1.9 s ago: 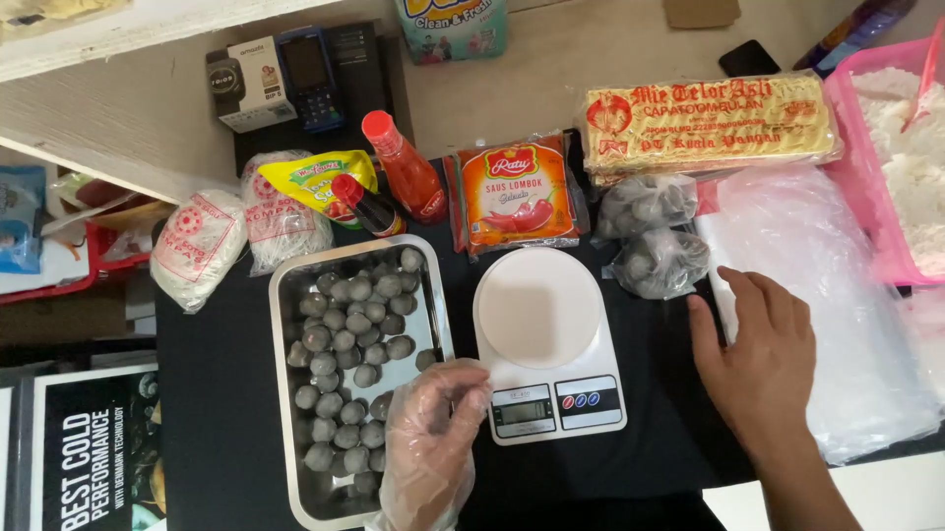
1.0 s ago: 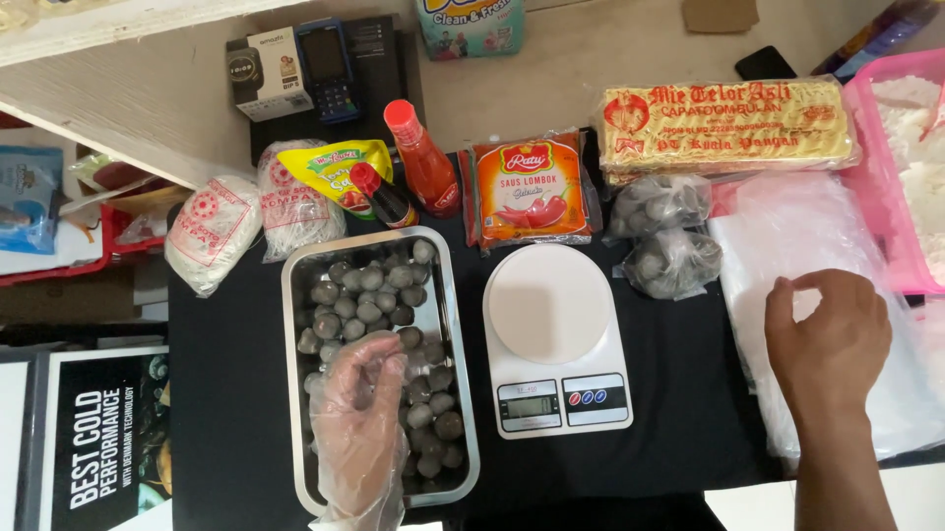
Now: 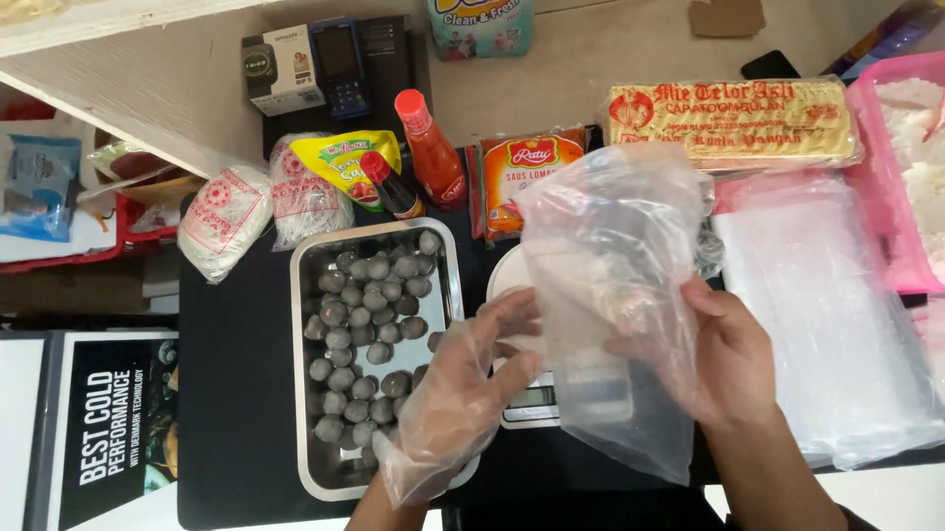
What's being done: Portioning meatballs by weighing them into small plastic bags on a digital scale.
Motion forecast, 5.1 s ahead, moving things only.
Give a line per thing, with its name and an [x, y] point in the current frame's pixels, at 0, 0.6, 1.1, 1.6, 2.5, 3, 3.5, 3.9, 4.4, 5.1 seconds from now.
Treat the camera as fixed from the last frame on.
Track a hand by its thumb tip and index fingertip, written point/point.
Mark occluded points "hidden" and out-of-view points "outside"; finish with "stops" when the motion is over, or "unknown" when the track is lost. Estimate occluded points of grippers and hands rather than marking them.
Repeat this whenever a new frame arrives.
clear plastic bag: [617, 302] [555, 319] [556, 263] [568, 326] [562, 460] [634, 376] [574, 370] [552, 346] [575, 306] [576, 294]
left hand: [539, 354]/[542, 295] [491, 289]/[489, 248] [490, 287]/[473, 211] [507, 327]/[392, 293] [514, 461]/[536, 409] [435, 418]/[515, 329] [392, 355]/[361, 311] [394, 310]/[372, 284] [388, 305]/[370, 276] [574, 398]/[582, 401]
right hand: [691, 293]/[654, 263] [612, 276]/[607, 229] [622, 293]/[617, 203] [644, 302]/[635, 325] [601, 405]/[571, 377] [728, 326]/[722, 327] [753, 323]/[741, 315] [722, 321]/[707, 330] [753, 331]/[746, 341] [608, 420]/[618, 402]

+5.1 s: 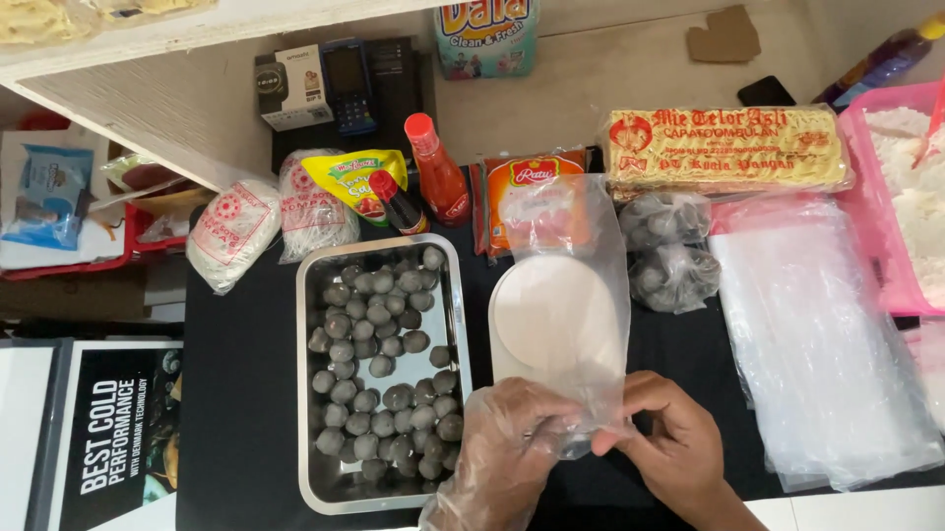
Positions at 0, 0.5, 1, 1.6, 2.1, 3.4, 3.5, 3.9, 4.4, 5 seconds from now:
clear plastic bag: [573, 310] [553, 308] [534, 311] [530, 306] [588, 299] [558, 306] [559, 298] [565, 284] [594, 307] [557, 320]
left hand: [571, 411]/[578, 414] [557, 389]/[555, 393] [559, 376]/[550, 390] [532, 358]/[535, 365] [541, 374]/[545, 380] [539, 361]/[539, 384] [571, 393]/[545, 384] [523, 360]/[536, 364] [539, 367]/[526, 362] [564, 397]/[553, 393]
right hand: [604, 434]/[614, 417] [615, 392]/[618, 381] [643, 346]/[639, 356] [625, 348]/[617, 350] [589, 406]/[610, 354] [611, 377]/[636, 374] [612, 376]/[639, 374] [590, 383]/[599, 381] [610, 379]/[614, 375] [636, 352]/[630, 368]

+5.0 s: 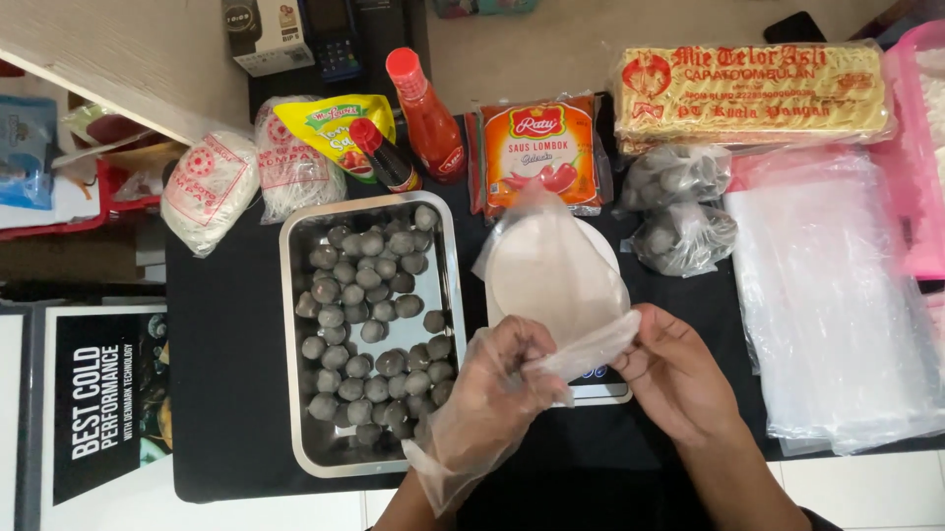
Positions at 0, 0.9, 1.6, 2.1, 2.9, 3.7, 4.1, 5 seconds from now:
clear plastic bag: [558, 288] [575, 289] [546, 293] [580, 303] [557, 296] [560, 312] [573, 309] [571, 302]
left hand: [565, 372]/[553, 366] [567, 363]/[548, 335] [544, 342]/[542, 333] [530, 328]/[537, 345] [522, 343]/[522, 346] [518, 346]/[528, 353] [548, 345]/[541, 340] [514, 346]/[504, 339]
right hand: [643, 320]/[635, 337] [651, 315]/[643, 341] [616, 325]/[619, 308] [641, 330]/[621, 342] [610, 330]/[597, 316] [604, 350]/[606, 372] [602, 365]/[618, 351] [573, 378]/[608, 353]

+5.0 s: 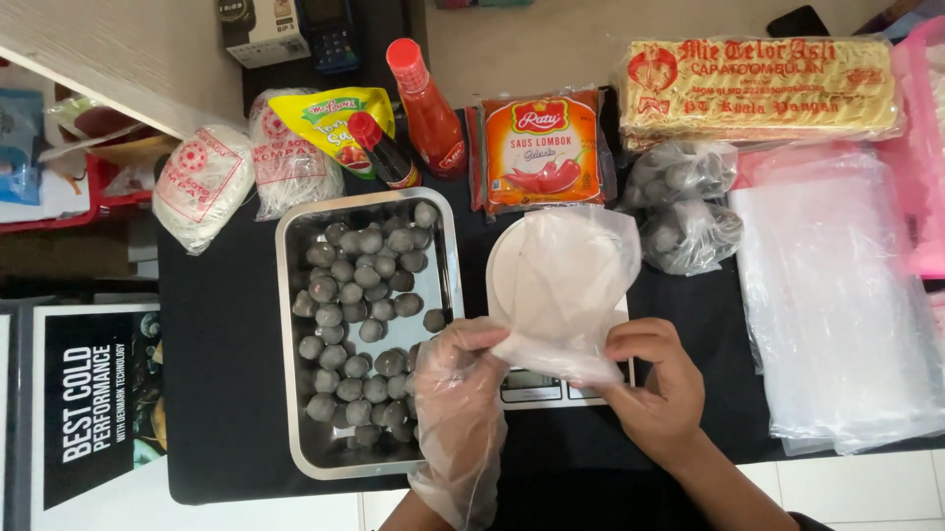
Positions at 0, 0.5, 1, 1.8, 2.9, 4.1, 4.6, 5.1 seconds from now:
clear plastic bag: [573, 302] [566, 330] [583, 337] [547, 310] [573, 302] [554, 322] [558, 322] [550, 317]
left hand: [515, 348]/[504, 340] [529, 354]/[523, 350] [549, 373]/[548, 376] [506, 337]/[522, 360] [525, 367]/[508, 336] [510, 349]/[518, 370] [511, 345]/[517, 335] [528, 356]/[522, 350]
right hand: [574, 379]/[610, 354] [634, 333]/[627, 340] [635, 322]/[649, 349] [609, 334]/[603, 332] [607, 342]/[621, 338] [590, 341]/[603, 335] [597, 350]/[610, 342] [602, 337]/[600, 329]

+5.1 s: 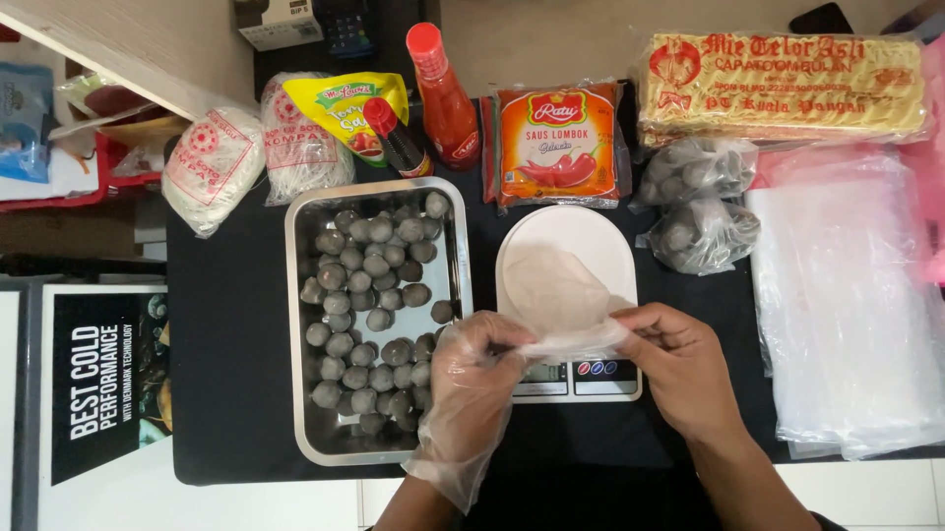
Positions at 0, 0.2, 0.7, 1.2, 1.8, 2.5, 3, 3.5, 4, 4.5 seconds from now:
clear plastic bag: [561, 313] [569, 333] [556, 321] [556, 334] [568, 338] [576, 342] [578, 355] [564, 341] [577, 339] [565, 316]
left hand: [538, 351]/[533, 345] [538, 357]/[527, 353] [520, 328]/[523, 351] [518, 344]/[502, 381] [525, 339]/[505, 327] [558, 332]/[518, 335] [539, 326]/[540, 373] [529, 333]/[522, 322] [522, 354]/[529, 305] [510, 320]/[509, 306]
right hand: [612, 335]/[611, 326] [619, 354]/[612, 362] [602, 332]/[607, 325] [574, 364]/[607, 347] [606, 341]/[624, 346] [595, 347]/[621, 362] [620, 343]/[655, 338] [575, 360]/[631, 335] [594, 342]/[642, 312] [604, 341]/[613, 294]

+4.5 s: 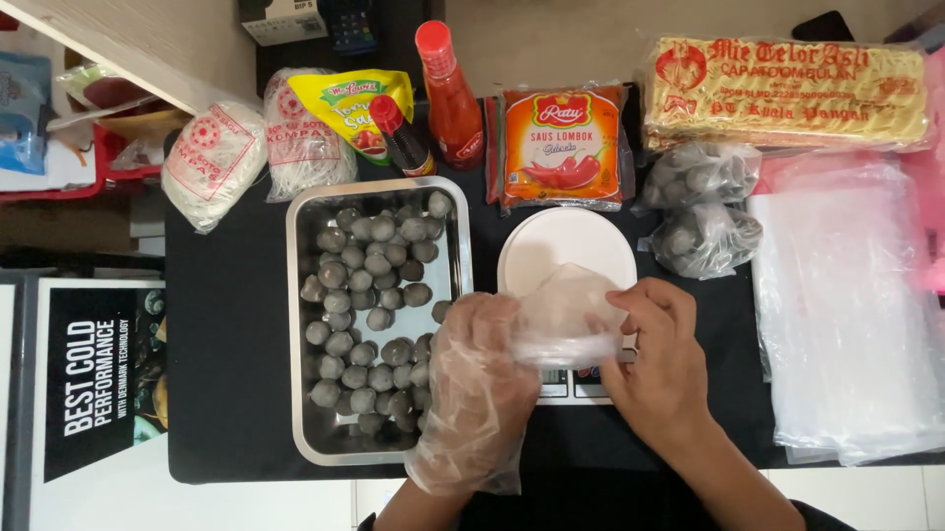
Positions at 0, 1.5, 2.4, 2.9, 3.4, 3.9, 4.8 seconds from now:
clear plastic bag: [567, 319] [569, 314] [565, 303] [567, 296] [567, 293] [569, 292] [574, 279]
left hand: [513, 322]/[512, 308] [543, 352]/[546, 338] [529, 338]/[528, 323] [548, 330]/[546, 297] [526, 324]/[569, 284] [545, 310]/[559, 292] [502, 321]/[530, 303]
right hand: [605, 344]/[615, 298] [601, 312]/[595, 295] [600, 321]/[581, 302] [599, 305]/[584, 289] [589, 306]/[563, 289] [594, 298]/[580, 280] [626, 265]/[628, 256]

